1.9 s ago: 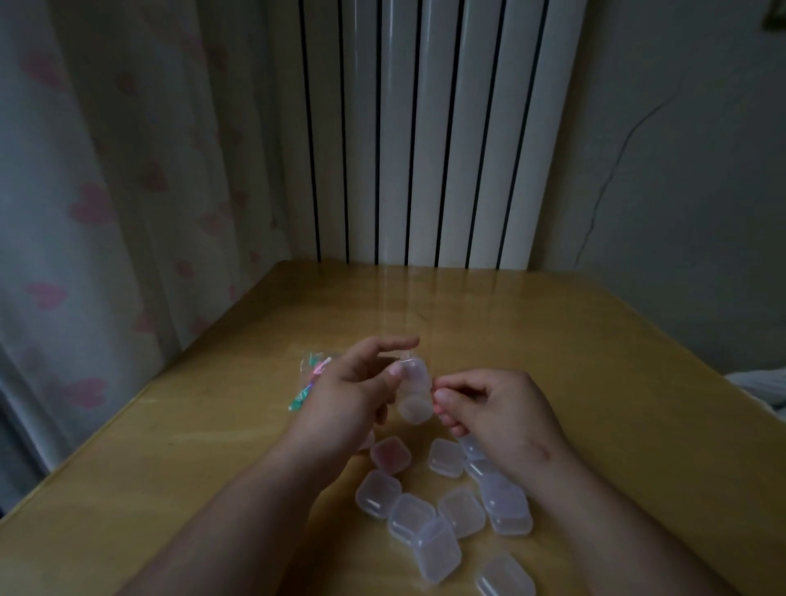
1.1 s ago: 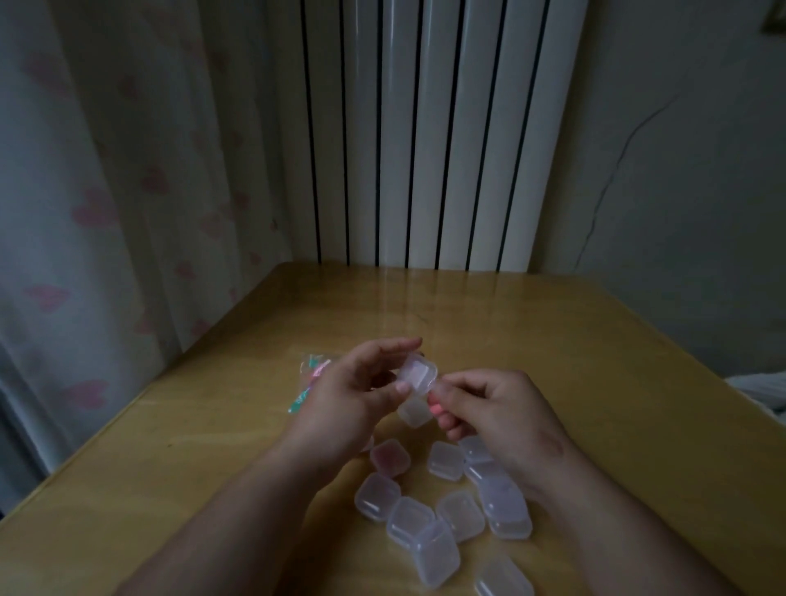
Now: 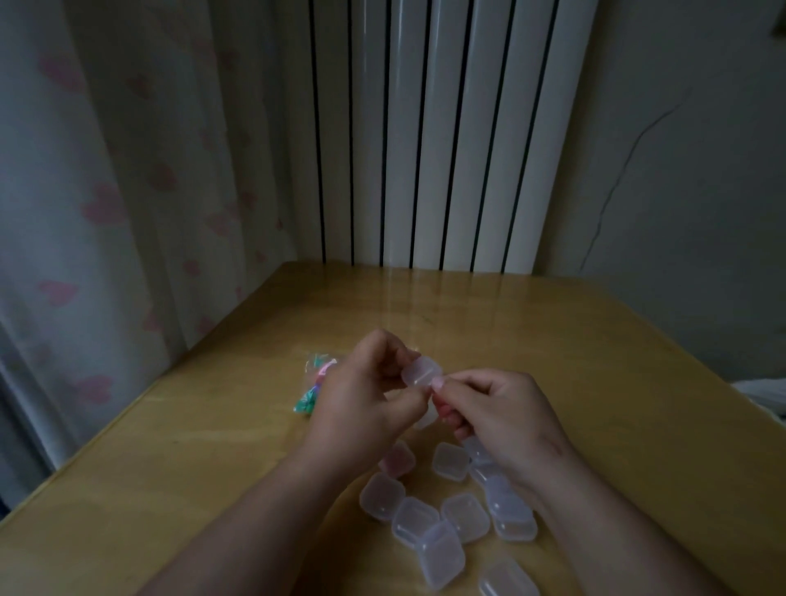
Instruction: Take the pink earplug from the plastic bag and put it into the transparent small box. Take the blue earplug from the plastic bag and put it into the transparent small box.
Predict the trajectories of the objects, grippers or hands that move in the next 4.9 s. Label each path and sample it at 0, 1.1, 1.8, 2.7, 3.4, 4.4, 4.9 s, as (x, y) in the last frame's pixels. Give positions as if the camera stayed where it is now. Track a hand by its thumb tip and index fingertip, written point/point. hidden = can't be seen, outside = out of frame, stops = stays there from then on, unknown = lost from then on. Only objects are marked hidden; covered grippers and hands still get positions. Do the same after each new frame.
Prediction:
small transparent box: (421, 374) (401, 380) (406, 380) (432, 383) (415, 446) stops
pair of pink earplugs: (442, 407) (436, 374) (431, 381) (433, 386) (417, 451) stops
plastic bag of earplugs: (318, 381) (318, 381) (318, 381) (318, 381) (371, 374) (343, 380) (341, 379)
left hand: (434, 387)/(414, 370) (427, 396)/(414, 366) (432, 404)/(420, 363) (419, 380)/(419, 351) (351, 391)/(361, 345) (326, 366)/(328, 366) (325, 368)/(330, 365)
right hand: (432, 377)/(425, 391) (438, 365)/(434, 364) (435, 368)/(441, 361) (423, 371)/(434, 369) (413, 411)/(418, 421) (359, 389)/(345, 386) (353, 392)/(345, 395)

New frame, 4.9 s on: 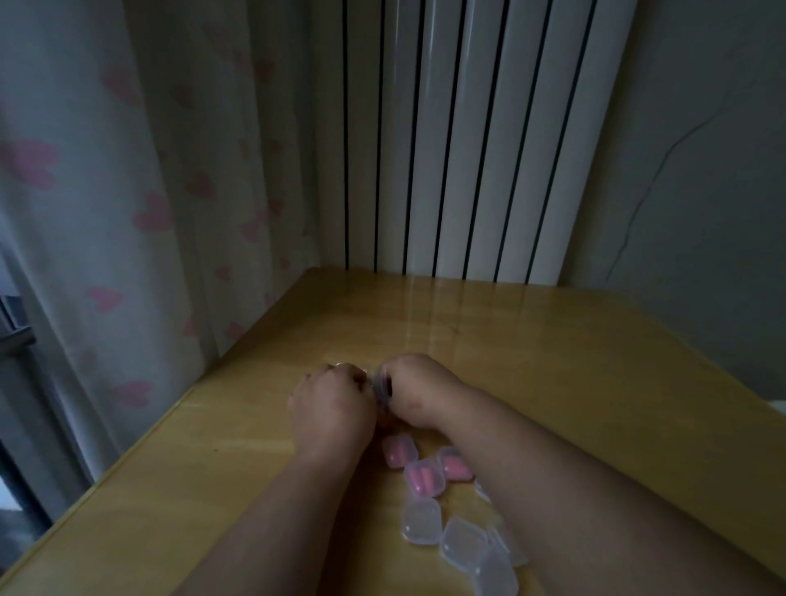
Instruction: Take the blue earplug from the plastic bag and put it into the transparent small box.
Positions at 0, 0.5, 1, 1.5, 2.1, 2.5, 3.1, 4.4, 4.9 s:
small transparent box: (483, 490) (483, 490) (483, 490) (483, 490) (483, 490) (483, 490) (497, 488) (464, 387) (462, 391)
pair of blue earplugs: hidden hidden (462, 366) (477, 387) (476, 404) (475, 403) (499, 390) (480, 414) (478, 415)
plastic bag of earplugs: (378, 391) (382, 393) (413, 383) (363, 400) stops
left hand: (361, 379)/(364, 376) (363, 385)/(368, 380) (395, 346)/(388, 340) (460, 400)/(463, 389) (463, 414)/(457, 382) (466, 408)/(458, 380) (498, 492)/(504, 461) (486, 401)/(467, 370) (473, 404)/(465, 355)
right hand: (388, 403)/(380, 406) (388, 380)/(380, 386) (470, 368)/(467, 356) (496, 377)/(490, 374) (483, 390)/(476, 387) (476, 406)/(479, 394) (501, 393)/(506, 387) (476, 388)/(465, 398) (473, 389)/(466, 405)

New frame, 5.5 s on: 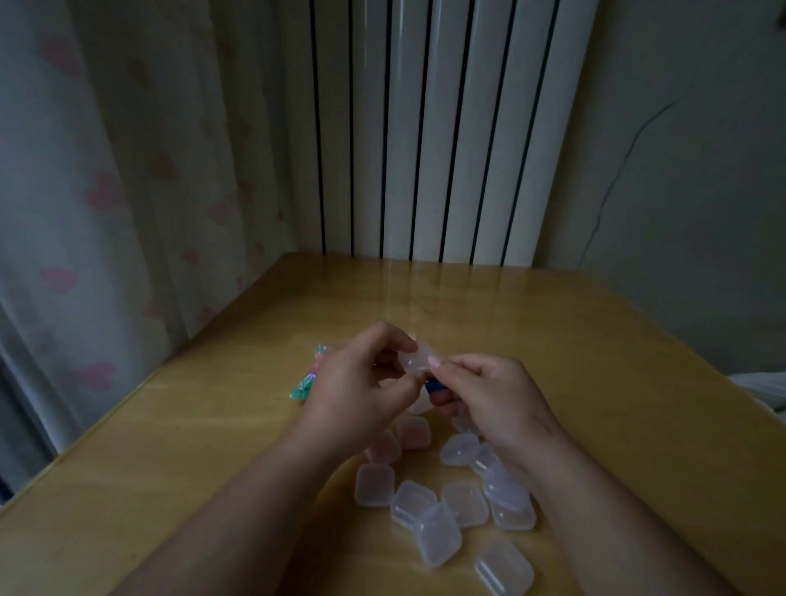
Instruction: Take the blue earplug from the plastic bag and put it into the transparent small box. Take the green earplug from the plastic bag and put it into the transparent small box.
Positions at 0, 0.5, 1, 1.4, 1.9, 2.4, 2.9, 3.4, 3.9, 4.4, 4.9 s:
small transparent box: (416, 360) (408, 350) (408, 366) (405, 367) (401, 366) (417, 354) (427, 357) (428, 359) (403, 365) (390, 415) (392, 413)
pair of blue earplugs: (434, 385) (429, 387) (456, 351) (424, 363) (420, 366) (434, 360) (427, 358) (426, 360) (401, 373) (392, 420) (391, 415)
plastic bag of earplugs: (312, 372) (312, 372) (312, 372) (312, 372) (312, 372) (312, 372) (312, 372) (312, 372) (312, 372) (312, 372) (369, 360)
left hand: (426, 372)/(415, 353) (380, 331)/(398, 317) (417, 382)/(421, 344) (422, 382)/(420, 346) (418, 390)/(416, 347) (415, 350)/(416, 329) (409, 361)/(420, 336) (410, 364)/(415, 329) (396, 355)/(400, 343) (391, 387)/(398, 382) (344, 357)/(353, 322)
right hand: (430, 355)/(418, 372) (423, 370)/(419, 372) (461, 351)/(450, 340) (426, 365)/(427, 363) (426, 359)/(417, 352) (439, 358)/(445, 346) (435, 351)/(435, 347) (446, 329)/(431, 345) (449, 345)/(436, 349) (438, 361)/(431, 359) (433, 355)/(421, 352)

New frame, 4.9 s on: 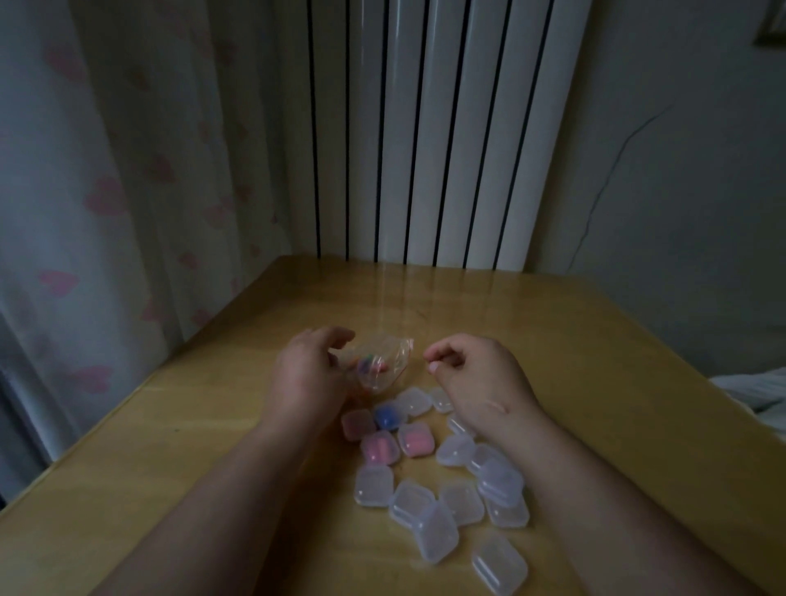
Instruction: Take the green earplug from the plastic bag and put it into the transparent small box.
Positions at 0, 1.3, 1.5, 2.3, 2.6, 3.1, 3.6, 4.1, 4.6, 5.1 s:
pair of green earplugs: hidden hidden hidden hidden (374, 358) (390, 352) (405, 347) (392, 359) (416, 348) (423, 370)
plastic bag of earplugs: (368, 364) (348, 368) (346, 365) (347, 366) (347, 366) (357, 363) (363, 366) (362, 364) (316, 366) (316, 366)
left hand: (343, 361)/(351, 326) (339, 354)/(326, 375) (334, 353)/(329, 361) (333, 351)/(323, 354) (330, 353)/(323, 353) (343, 362)/(350, 341) (346, 364)/(359, 353) (343, 367)/(356, 353) (385, 346)/(391, 337) (412, 373)/(417, 361)
right hand: (431, 359)/(419, 356) (376, 357)/(368, 359) (380, 354)/(369, 350) (363, 363)/(356, 352) (351, 370)/(353, 364) (366, 357)/(361, 362) (415, 338)/(410, 339) (402, 348)/(395, 350) (422, 346)/(419, 344) (431, 361)/(428, 350)

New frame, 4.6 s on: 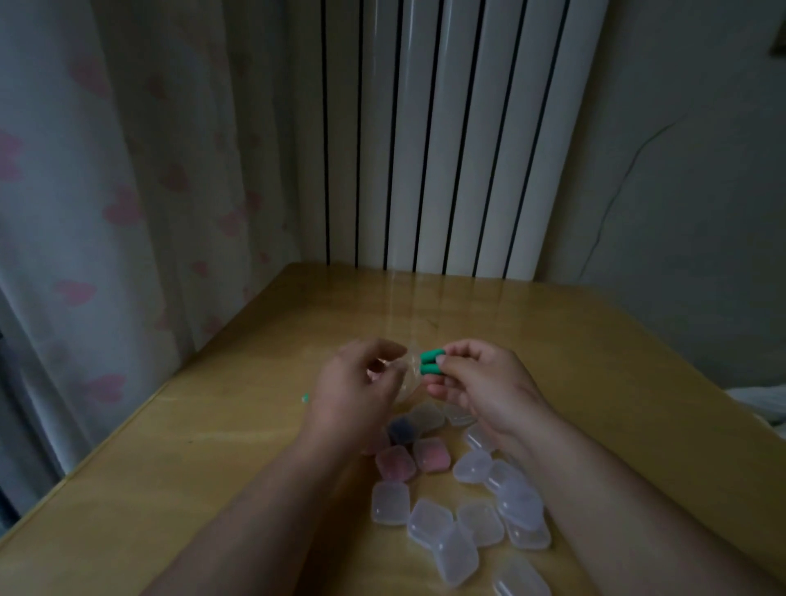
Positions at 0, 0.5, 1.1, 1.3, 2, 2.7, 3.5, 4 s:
small transparent box: (391, 503) (391, 503) (391, 503) (380, 505) (421, 387) (426, 391) (422, 380) (428, 381)
pair of green earplugs: (431, 361) (439, 384) (447, 394) (446, 395) (446, 410) (443, 405) (437, 415) (441, 412)
left hand: (400, 359)/(406, 349) (427, 387)/(432, 374) (410, 469)/(377, 443) (403, 472)/(381, 446) (402, 389)/(417, 369) (433, 405)/(438, 356) (422, 403)/(414, 376) (431, 396)/(424, 372)
right hand: (437, 359)/(434, 357) (447, 375)/(445, 364) (450, 393)/(451, 387) (446, 393)/(448, 388) (456, 397)/(441, 397) (441, 384)/(439, 385) (430, 394)/(429, 389) (432, 387)/(429, 391)

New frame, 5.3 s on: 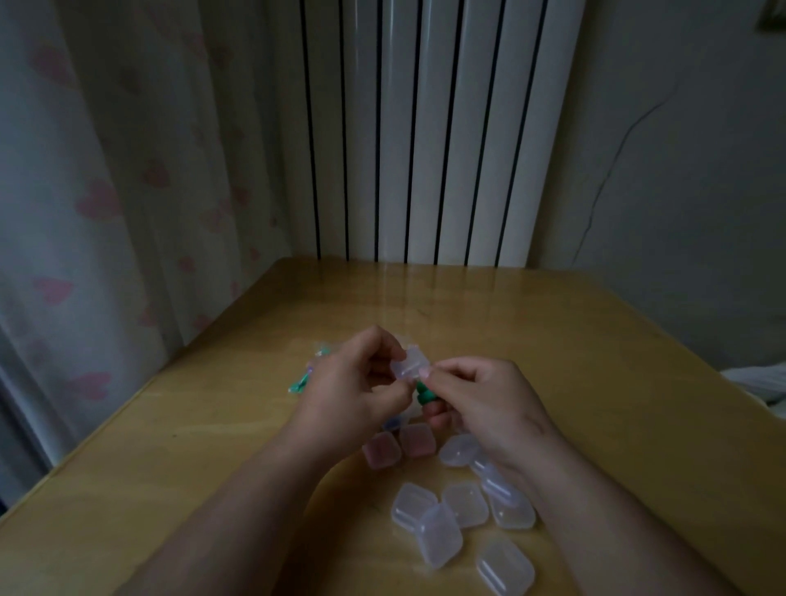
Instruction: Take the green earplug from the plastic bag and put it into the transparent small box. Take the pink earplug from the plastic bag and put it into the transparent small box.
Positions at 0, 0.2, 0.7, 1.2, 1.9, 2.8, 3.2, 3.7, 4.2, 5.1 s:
small transparent box: (410, 364) (415, 362) (399, 366) (396, 367) (401, 369) (417, 371) (357, 420) (347, 443) stops
pair of green earplugs: (425, 392) (432, 394) (442, 364) (415, 368) (419, 373) (417, 373) (355, 421) (346, 445) stops
plastic bag of earplugs: (314, 369) (314, 369) (314, 369) (314, 369) (314, 369) (314, 369) (314, 369) (314, 369) (360, 361) (350, 360)
left hand: (415, 382)/(403, 364) (402, 347)/(412, 333) (406, 380)/(410, 343) (417, 388)/(411, 346) (403, 392)/(408, 338) (405, 364)/(404, 353) (346, 402)/(358, 393) (355, 422)/(361, 419) (342, 362)/(344, 331) (345, 363)/(344, 353)
right hand: (416, 369)/(411, 376) (426, 374)/(423, 375) (449, 357)/(440, 347) (419, 366)/(426, 368) (423, 365)/(442, 356) (423, 361)/(421, 361) (424, 357)/(424, 358) (429, 364)/(424, 360) (411, 358)/(391, 359) (367, 369)/(361, 366)

